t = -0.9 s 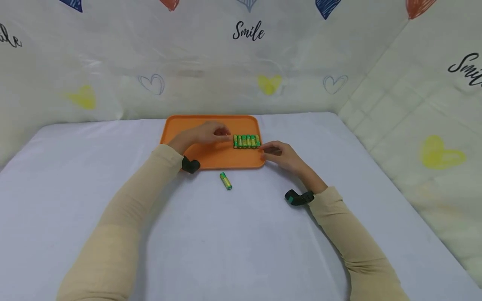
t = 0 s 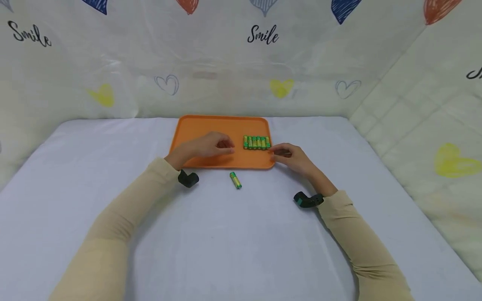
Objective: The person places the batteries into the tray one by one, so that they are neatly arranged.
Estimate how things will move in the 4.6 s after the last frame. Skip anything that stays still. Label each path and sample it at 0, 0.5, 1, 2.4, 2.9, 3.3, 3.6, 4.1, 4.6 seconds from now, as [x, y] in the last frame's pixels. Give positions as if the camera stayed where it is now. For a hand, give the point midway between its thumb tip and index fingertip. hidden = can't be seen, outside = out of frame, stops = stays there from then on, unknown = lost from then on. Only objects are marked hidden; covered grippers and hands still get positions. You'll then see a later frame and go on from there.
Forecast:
green and yellow AA battery: [236, 181] [236, 181] [236, 181] [235, 179] [239, 173] [237, 163] [237, 151] [238, 141] [239, 140]
left hand: [240, 151] [240, 159] [241, 171] [245, 183] [247, 177] [245, 166] [245, 154] [247, 143] [247, 140]

